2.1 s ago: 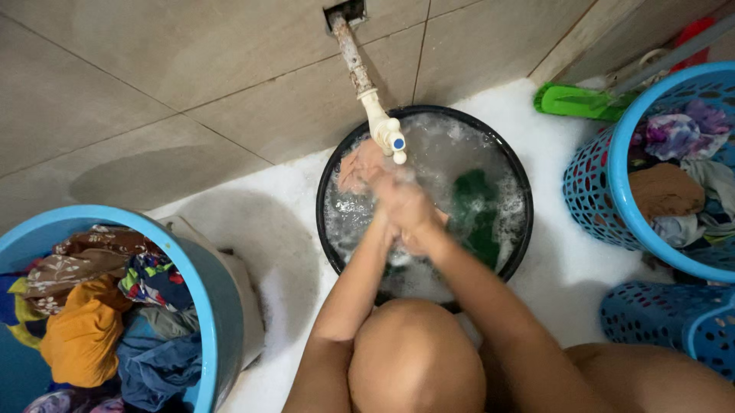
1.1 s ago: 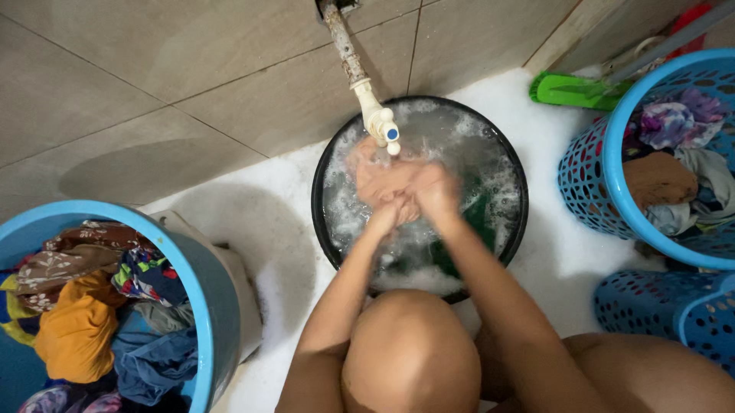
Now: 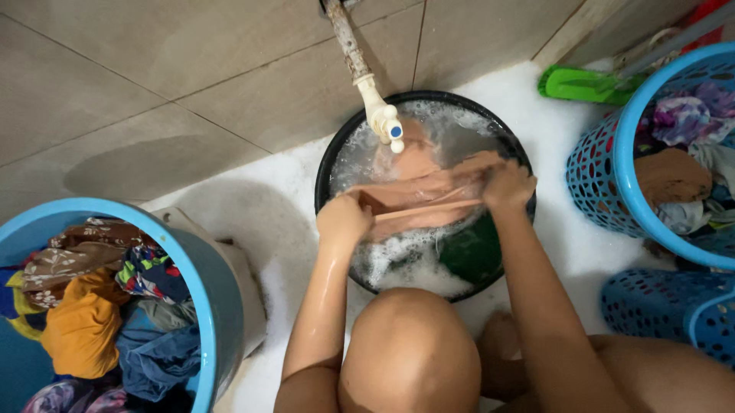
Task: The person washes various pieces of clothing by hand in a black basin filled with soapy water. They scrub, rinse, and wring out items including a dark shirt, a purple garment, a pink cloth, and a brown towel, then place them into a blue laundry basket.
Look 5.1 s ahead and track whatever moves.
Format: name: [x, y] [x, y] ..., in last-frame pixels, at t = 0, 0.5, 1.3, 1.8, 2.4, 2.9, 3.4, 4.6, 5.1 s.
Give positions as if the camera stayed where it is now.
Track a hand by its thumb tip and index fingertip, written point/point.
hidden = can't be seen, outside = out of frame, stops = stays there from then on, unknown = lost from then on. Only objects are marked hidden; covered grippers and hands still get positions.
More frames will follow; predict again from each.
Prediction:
peach garment: [419, 195] [417, 199] [407, 210] [434, 263] [417, 199] [492, 190] [458, 206] [482, 193] [475, 236]
left hand: [365, 207]/[354, 198] [381, 220]/[370, 182] [351, 251]/[337, 189] [476, 248]/[492, 177] [411, 252]/[406, 208] [443, 220]/[443, 185] [476, 203]/[478, 168] [461, 158]/[468, 155] [523, 206]/[516, 213]
right hand: [490, 180]/[503, 168] [460, 179]/[456, 146] [491, 175]/[479, 177] [432, 261]/[445, 187] [431, 247]/[431, 242] [537, 199]/[505, 194] [452, 239]/[487, 188] [523, 192]/[508, 179] [495, 290]/[500, 284]

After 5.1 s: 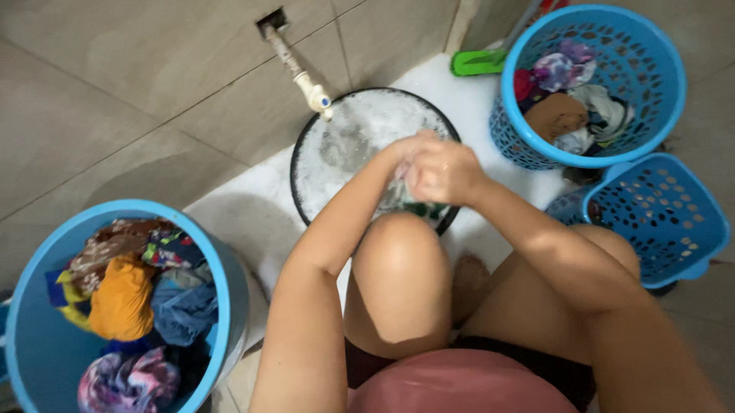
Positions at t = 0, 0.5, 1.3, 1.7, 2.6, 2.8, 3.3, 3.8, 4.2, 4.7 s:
peach garment: [416, 170] [514, 116] [588, 111] stops
dark green garment: [425, 209] [428, 191] [431, 174] [413, 167] [372, 152] [376, 160] [392, 166] [371, 150] [363, 155] [377, 149]
left hand: [451, 145]/[450, 154] [478, 95]/[496, 120] [419, 193]/[414, 176] [390, 200]/[383, 194] [358, 165]/[338, 151] [374, 184]/[361, 176] [371, 169]/[386, 169] [353, 151]/[324, 142] [384, 192]/[375, 177] [348, 157]/[335, 139]
right hand: [416, 180]/[417, 174] [563, 109]/[547, 104] [429, 198]/[418, 169] [401, 193]/[406, 184] [402, 177]/[403, 147] [405, 195]/[403, 177] [342, 190]/[352, 190] [404, 135]/[411, 136] [382, 187]/[387, 179] [412, 129]/[419, 123]

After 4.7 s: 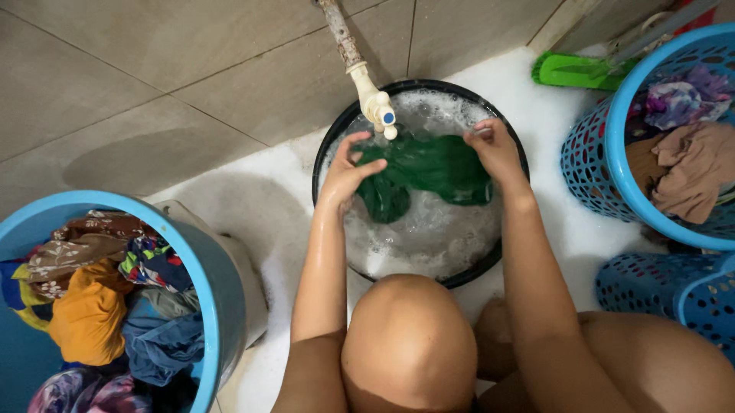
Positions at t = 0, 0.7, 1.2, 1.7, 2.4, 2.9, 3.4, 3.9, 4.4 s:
dark green garment: [421, 170] [406, 187] [414, 200] [418, 191] [450, 191] [428, 205] [412, 218] [416, 198] [416, 170]
left hand: [381, 168]/[368, 140] [422, 220]/[413, 186] [402, 178]/[426, 170] [416, 209]/[404, 194] [377, 206]/[387, 196] [385, 190]/[388, 179] [389, 184]/[388, 164] [399, 160]/[411, 152] [387, 148]/[370, 136]
right hand: [462, 141]/[471, 134] [425, 190]/[427, 170] [433, 200]/[420, 167] [432, 194]/[437, 181] [515, 188]/[503, 163] [489, 156]/[480, 150] [431, 188]/[444, 166] [369, 193]/[383, 179] [444, 134]/[469, 125]

